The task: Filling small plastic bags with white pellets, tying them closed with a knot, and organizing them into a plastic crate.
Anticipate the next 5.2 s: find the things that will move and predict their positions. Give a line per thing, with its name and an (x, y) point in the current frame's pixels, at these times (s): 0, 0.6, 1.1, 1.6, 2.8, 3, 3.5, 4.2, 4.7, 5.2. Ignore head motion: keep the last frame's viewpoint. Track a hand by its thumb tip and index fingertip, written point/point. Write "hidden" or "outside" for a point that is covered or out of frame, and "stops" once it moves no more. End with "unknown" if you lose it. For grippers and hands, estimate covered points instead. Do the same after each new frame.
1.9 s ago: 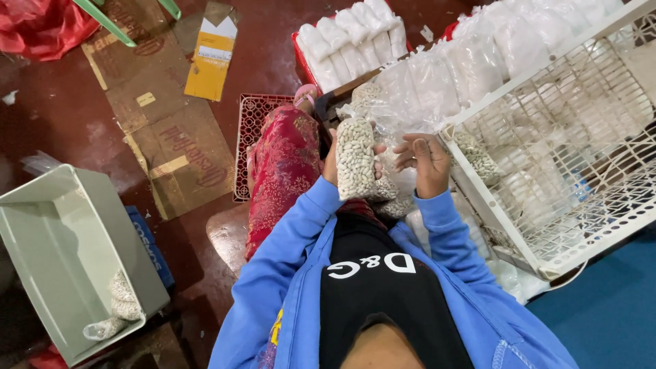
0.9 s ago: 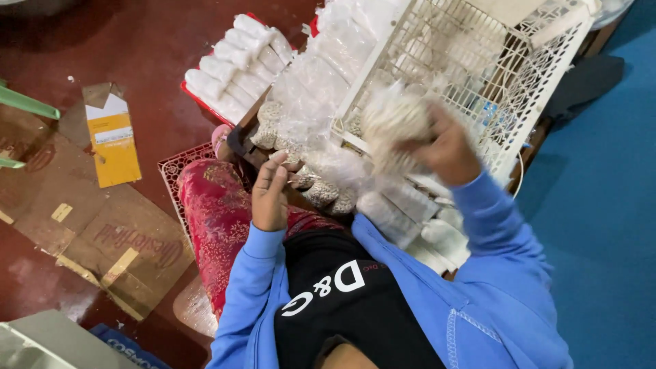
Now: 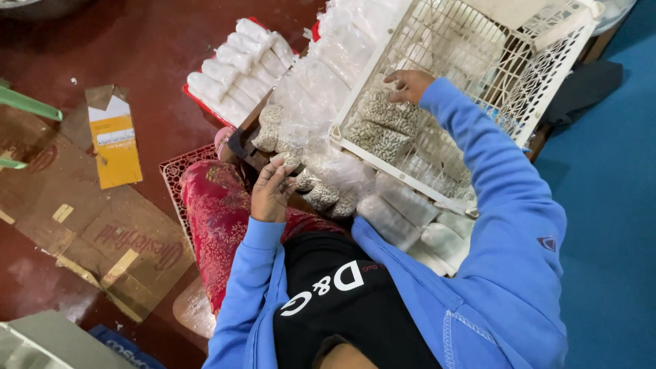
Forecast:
clear bag of white pellets: (289, 159) (289, 159) (289, 159) (289, 159) (278, 187) (272, 186) (266, 190) (253, 209) (253, 204) (278, 192)
left hand: (281, 168)/(281, 161) (266, 171)/(264, 166) (306, 172)/(304, 157) (312, 171)/(313, 169) (287, 160)/(285, 160) (277, 166)/(275, 152) (280, 159)/(277, 163) (271, 159)/(275, 162) (289, 179)/(262, 140) (296, 183)/(282, 178)
right hand: (387, 102)/(383, 82) (399, 127)/(385, 103) (350, 189)/(343, 179) (330, 219)/(325, 211) (315, 165)/(315, 166) (310, 162)/(313, 164) (307, 154)/(311, 153) (282, 165)/(286, 150) (254, 167)/(258, 162) (242, 176)/(245, 178)

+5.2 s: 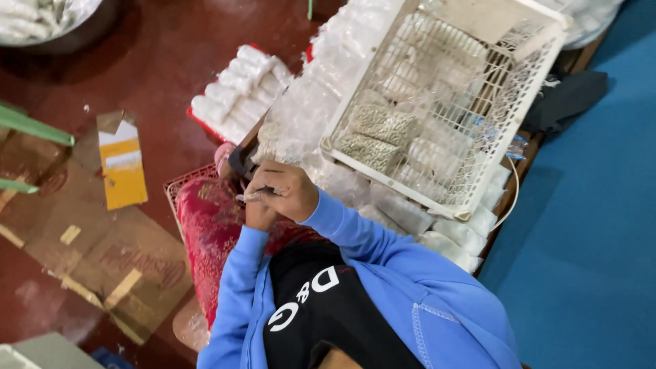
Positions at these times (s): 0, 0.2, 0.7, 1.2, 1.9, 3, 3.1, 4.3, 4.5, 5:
clear bag of white pellets: (272, 200) (281, 202) (283, 202) (280, 212) (275, 225) (279, 228) (277, 229) (251, 230) (268, 250) (275, 214)
left hand: (296, 197)/(282, 192) (288, 195)/(279, 205) (286, 200)/(288, 198) (281, 196)/(293, 201) (287, 204)/(296, 206) (265, 214)/(273, 206) (258, 216)/(273, 221) (247, 224)/(247, 222) (262, 241)/(264, 238) (241, 200)/(233, 205)
right hand: (241, 189)/(244, 190) (254, 177)/(259, 177) (273, 143)/(277, 144) (261, 192)/(252, 178) (266, 213)/(257, 199) (310, 139)/(299, 149) (322, 127)/(302, 131) (309, 179)/(305, 188) (304, 169)/(305, 177) (272, 193)/(271, 197)

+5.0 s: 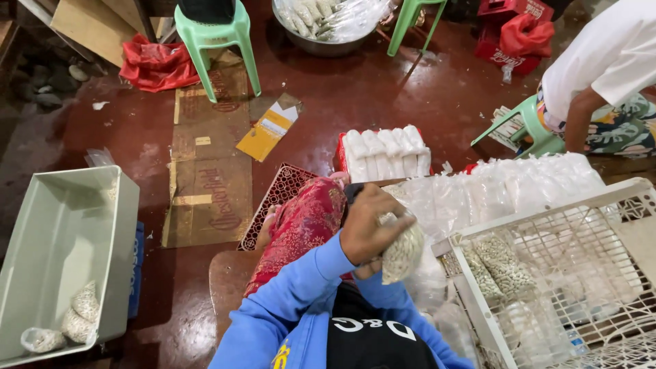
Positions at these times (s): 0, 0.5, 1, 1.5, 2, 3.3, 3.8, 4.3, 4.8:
clear bag of white pellets: (401, 249) (356, 200) (376, 228) (375, 248) (383, 246) (386, 265) (377, 269) (376, 271) (379, 264)
left hand: (415, 220)/(403, 218) (371, 199)/(363, 198) (387, 220)/(382, 218) (387, 227)/(386, 226) (395, 233)/(392, 229) (400, 237)/(402, 236) (395, 235)/(391, 229) (397, 248)/(403, 229) (393, 235)/(393, 232)
right hand: (394, 234)/(394, 235) (382, 215)/(387, 211) (403, 227)/(408, 226) (380, 235)/(385, 229) (409, 227)/(409, 225) (398, 243)/(406, 244) (400, 237)/(401, 229) (400, 248)/(401, 241) (402, 232)/(401, 232)

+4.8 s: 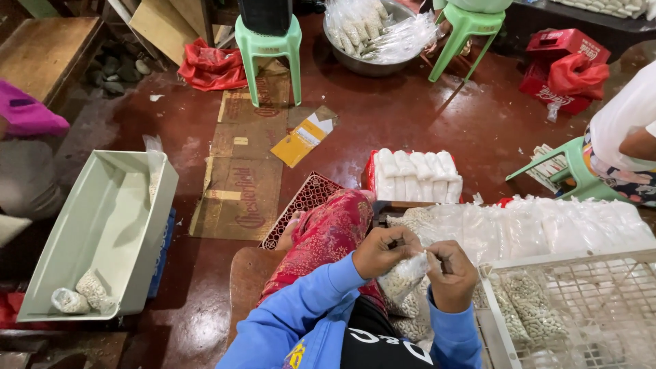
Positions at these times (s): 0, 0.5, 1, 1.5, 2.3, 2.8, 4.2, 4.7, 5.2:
clear bag of white pellets: (401, 280) (401, 266) (402, 264) (401, 264) (405, 275) (408, 275) (407, 279) (399, 273) (394, 272)
left hand: (419, 252)/(420, 250) (413, 237)/(417, 237) (420, 237)/(419, 234) (413, 235)/(419, 235) (415, 247)/(420, 246) (419, 252)/(425, 253) (419, 251)/(422, 247) (419, 239)/(421, 234) (422, 242)/(424, 253)
right hand: (428, 251)/(427, 252) (428, 235)/(424, 238) (425, 238)/(427, 240) (425, 238)/(421, 233) (430, 246)/(424, 246) (433, 252)/(430, 246) (435, 244)/(429, 244) (429, 229)/(424, 230) (432, 230)/(428, 228)

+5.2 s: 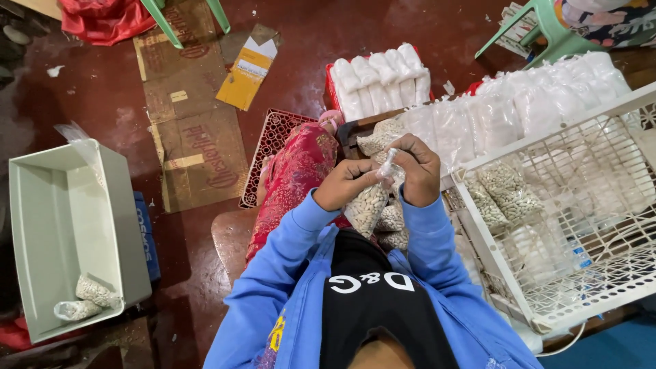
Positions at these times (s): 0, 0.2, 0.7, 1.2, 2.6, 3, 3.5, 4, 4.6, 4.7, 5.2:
clear bag of white pellets: (367, 206) (369, 200) (364, 179) (367, 175) (364, 191) (279, 166) (362, 197) stops
left hand: (388, 170)/(393, 181) (382, 166)/(388, 169) (357, 148)/(362, 150) (363, 154)/(362, 158) (351, 155)/(360, 155) (318, 149)/(324, 160) (371, 177)/(364, 171) (374, 180)/(377, 174) (380, 181)/(375, 174) (379, 180)/(374, 176) (379, 174)/(376, 168)
right hand: (399, 149)/(394, 147) (399, 146)/(390, 137) (349, 202)/(362, 156) (356, 178)/(374, 138) (389, 161)/(391, 162) (350, 180)/(351, 168) (366, 184)/(374, 165) (379, 177)/(380, 178) (375, 187)/(382, 171) (377, 182)/(380, 177) (392, 176)/(393, 163)

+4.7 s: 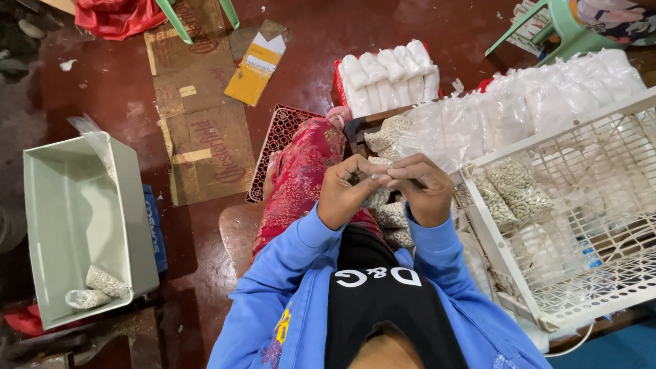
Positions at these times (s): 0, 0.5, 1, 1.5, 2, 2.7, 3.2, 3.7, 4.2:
clear bag of white pellets: (375, 194) (375, 191) (375, 193) (378, 193) (375, 182) (373, 187) (373, 175) (397, 151) (367, 152)
left hand: (390, 172)/(385, 168) (390, 167)/(388, 160) (391, 176)/(390, 165) (396, 174)/(393, 168) (380, 136)/(373, 124) (388, 152)/(386, 118) (368, 126)/(352, 102) (346, 130)/(339, 117) (369, 144)/(378, 141)
right hand: (388, 175)/(391, 170) (402, 169)/(404, 156) (395, 164)/(393, 169) (402, 164)/(401, 171) (366, 199)/(380, 157) (375, 201)/(383, 152) (375, 202)/(380, 153) (405, 169)/(425, 132) (368, 187)/(368, 164)

